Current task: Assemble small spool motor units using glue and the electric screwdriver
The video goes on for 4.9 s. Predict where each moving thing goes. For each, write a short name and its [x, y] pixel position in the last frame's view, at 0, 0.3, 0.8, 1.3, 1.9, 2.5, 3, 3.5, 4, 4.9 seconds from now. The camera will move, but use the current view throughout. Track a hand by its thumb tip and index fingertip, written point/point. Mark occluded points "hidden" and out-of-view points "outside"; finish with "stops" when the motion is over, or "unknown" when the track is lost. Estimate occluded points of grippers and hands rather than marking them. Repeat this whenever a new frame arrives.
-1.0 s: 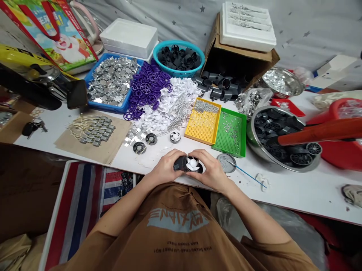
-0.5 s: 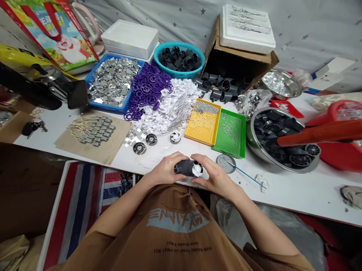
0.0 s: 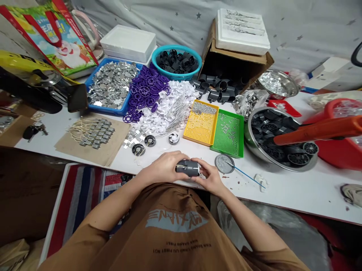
black cylindrical spool housing: [188, 168] [190, 164] [201, 173] [202, 167] [198, 166] [185, 160] [187, 161] [185, 167] [188, 166] [188, 166]
white plastic finned rotor: [201, 172] hidden hidden hidden hidden [187, 170] [187, 173] [182, 182] hidden hidden
left hand: [187, 176]/[190, 158] [202, 173]/[197, 154] [213, 179]/[209, 168] [217, 180]/[205, 157] [210, 175]/[199, 158] [180, 146]/[182, 146] [181, 176]/[180, 147] [181, 184]/[179, 151] [182, 181]/[180, 153] [183, 172]/[184, 157]
right hand: [192, 178]/[192, 160] [197, 177]/[190, 162] [202, 185]/[195, 172] [208, 178]/[195, 165] [200, 178]/[195, 168] [189, 176]/[193, 149] [182, 179]/[193, 148] [181, 183]/[194, 154] [186, 182]/[196, 154] [190, 171]/[193, 157]

